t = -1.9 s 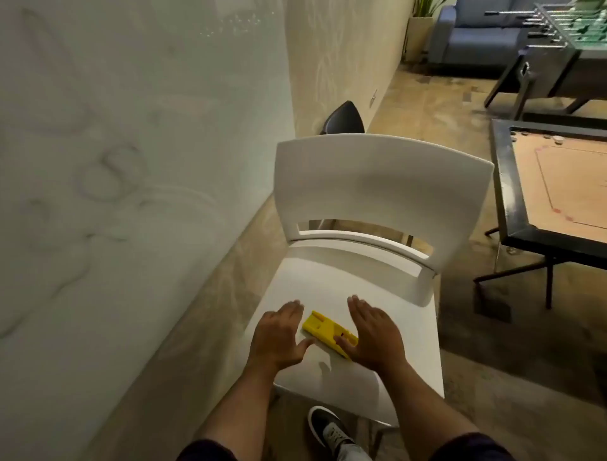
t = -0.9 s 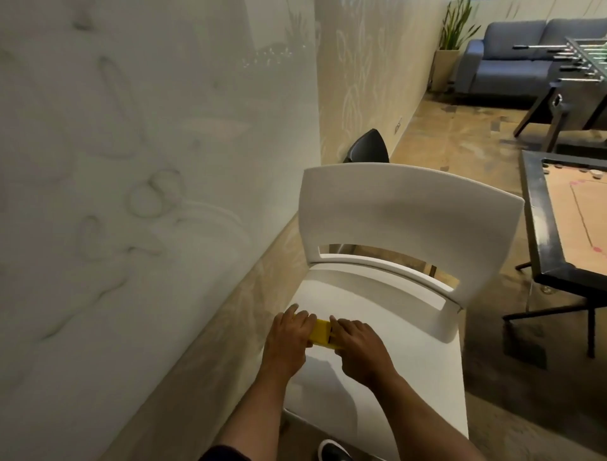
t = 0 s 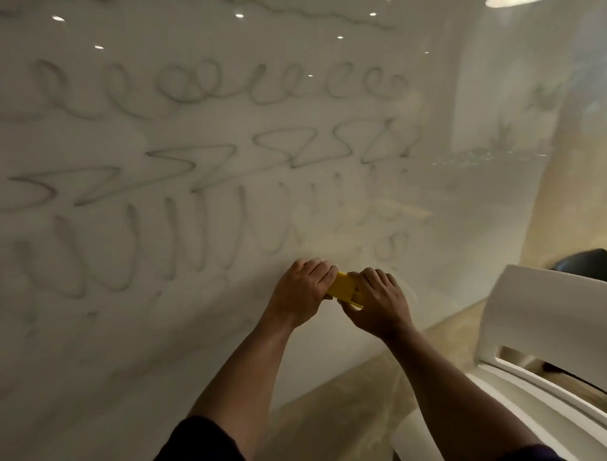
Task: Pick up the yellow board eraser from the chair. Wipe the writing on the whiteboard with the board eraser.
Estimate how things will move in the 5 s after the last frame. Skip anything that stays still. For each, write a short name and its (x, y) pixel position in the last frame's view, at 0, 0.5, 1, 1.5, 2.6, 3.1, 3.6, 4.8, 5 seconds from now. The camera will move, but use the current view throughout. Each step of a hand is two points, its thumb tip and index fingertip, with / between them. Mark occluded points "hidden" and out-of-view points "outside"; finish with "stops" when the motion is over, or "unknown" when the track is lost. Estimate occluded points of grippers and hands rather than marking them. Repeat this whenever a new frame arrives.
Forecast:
yellow board eraser: (343, 287) (231, 222) (79, 186) outside outside outside outside outside outside
left hand: (322, 296)/(324, 268) (213, 223)/(191, 176) outside outside outside outside outside outside outside
right hand: (340, 298)/(352, 275) (238, 231)/(253, 208) (100, 197)/(91, 151) outside outside outside outside outside (4, 322)/outside

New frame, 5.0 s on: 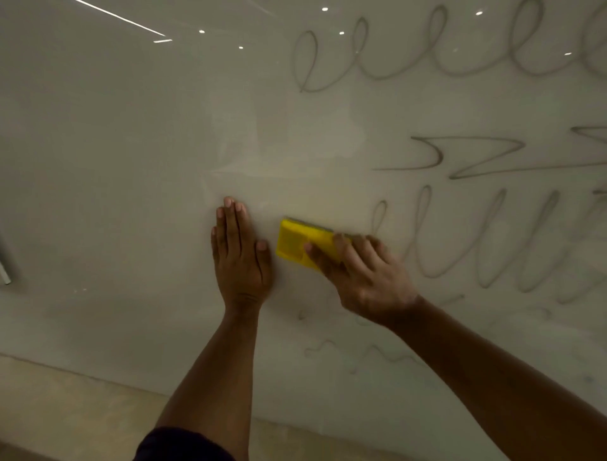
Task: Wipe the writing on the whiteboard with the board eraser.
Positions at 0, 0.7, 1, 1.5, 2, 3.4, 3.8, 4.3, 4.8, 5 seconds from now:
yellow board eraser: (316, 247) (319, 325) (321, 355) (334, 363) (351, 341) (386, 360) (390, 318) (395, 238) (423, 211) (397, 230)
left hand: (254, 239)/(231, 209) (271, 283)/(251, 253) (270, 284)/(251, 252) (270, 285)/(252, 252) (276, 283)/(253, 254) (331, 298)/(328, 263) (331, 293)/(324, 258) (332, 241)/(323, 200) (331, 216)/(322, 172) (331, 216)/(322, 172)
right hand: (342, 268)/(318, 247) (333, 333)/(311, 324) (327, 362)/(316, 353) (343, 371)/(327, 362) (375, 349)/(350, 336) (401, 363)/(382, 351) (420, 314)/(391, 303) (422, 252)/(409, 227) (446, 227)/(452, 195) (430, 235)/(421, 204)

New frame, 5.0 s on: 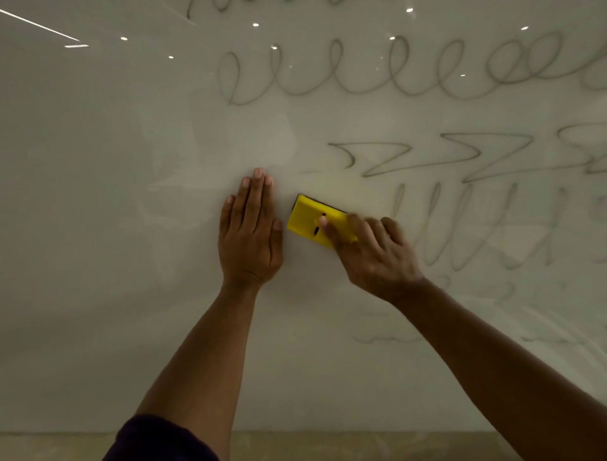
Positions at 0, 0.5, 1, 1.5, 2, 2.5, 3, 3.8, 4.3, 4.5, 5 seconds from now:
yellow board eraser: (325, 223) (386, 146) (395, 172) (425, 190) (444, 210) (385, 270) (427, 251) (367, 344) (405, 270) (428, 213) (381, 361)
left hand: (268, 217)/(256, 177) (293, 186)/(275, 147) (318, 187)/(311, 143) (343, 187)/(339, 144) (353, 201)/(351, 160) (351, 209)/(350, 171) (352, 235)/(354, 199) (349, 259)/(351, 224) (355, 272)/(354, 227) stops
right hand: (353, 225)/(341, 198) (387, 174)/(412, 134) (411, 191)/(433, 155) (421, 216)/(443, 181) (437, 233)/(464, 201) (400, 280)/(392, 257) (420, 276)/(430, 247) (377, 348)/(363, 336) (416, 284)/(409, 264) (427, 238)/(445, 206) (395, 364)/(375, 354)

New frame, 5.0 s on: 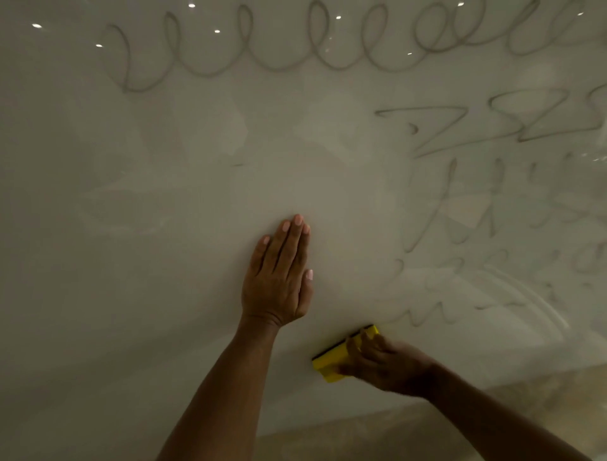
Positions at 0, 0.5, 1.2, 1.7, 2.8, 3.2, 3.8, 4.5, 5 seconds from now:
yellow board eraser: (345, 354) (365, 328) (377, 225) (391, 160) (358, 4) outside outside (146, 43) outside
left hand: (306, 265)/(299, 223) (304, 261)/(296, 223) (303, 245)/(300, 207) (294, 194)/(297, 151) (270, 169)/(261, 112) (262, 164)/(254, 109) (213, 142)/(153, 110) (187, 124)/(120, 118) (180, 121)/(113, 114)
right hand: (359, 354)/(339, 347) (378, 333)/(358, 323) (400, 229)/(399, 201) (382, 188)/(404, 149) (359, 48)/outside (327, 5)/outside outside (178, 40)/outside outside

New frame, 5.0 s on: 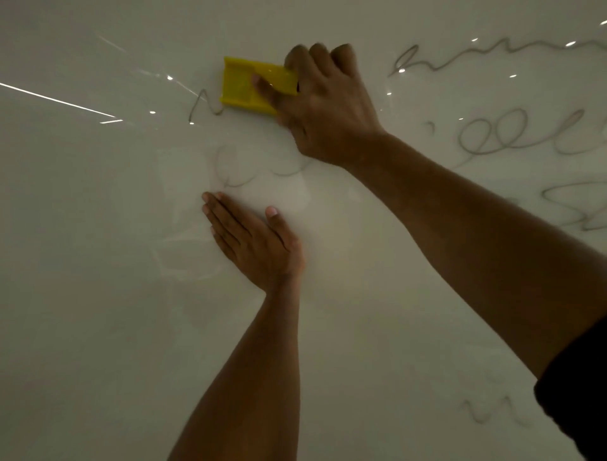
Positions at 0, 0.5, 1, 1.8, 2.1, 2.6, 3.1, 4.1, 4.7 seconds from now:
yellow board eraser: (266, 88) (249, 102) (254, 119) (277, 114) (315, 88) (252, 173) (218, 133) (229, 122) (225, 64)
left hand: (261, 207)/(214, 202) (261, 199)/(208, 193) (270, 185)/(193, 178) (270, 194)/(194, 179) (251, 200)/(193, 179) (237, 206)/(192, 180) (237, 197)/(194, 176) (211, 196)/(169, 155) (212, 201)/(170, 156)
right hand: (283, 109)/(255, 79) (280, 106)/(241, 81) (279, 132)/(245, 115) (295, 130)/(267, 121) (328, 104)/(308, 78) (278, 164)/(247, 161) (245, 132)/(212, 114) (254, 125)/(219, 108) (253, 80)/(222, 37)

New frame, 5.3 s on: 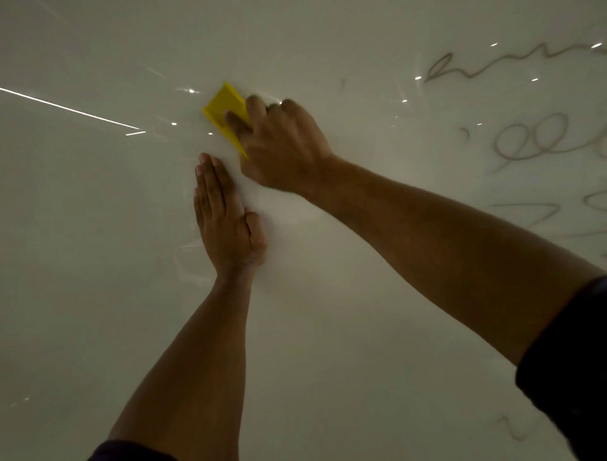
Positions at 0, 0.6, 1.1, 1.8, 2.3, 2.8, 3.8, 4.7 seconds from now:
yellow board eraser: (237, 120) (283, 123) (310, 166) (451, 62) (430, 98) (526, 58) (584, 61) (547, 104)
left hand: (247, 205)/(209, 166) (244, 204)/(207, 166) (265, 186)/(223, 151) (328, 143)/(293, 96) (364, 134)/(346, 78) (382, 134)/(374, 74) (445, 133)/(438, 77) (452, 147)/(443, 95)
right hand: (251, 135)/(238, 105) (299, 150)/(283, 111) (336, 162)/(319, 129) (452, 92)/(467, 42) (442, 123)/(450, 81) (516, 91)/(543, 39) (576, 97)/outside (571, 131)/(565, 95)

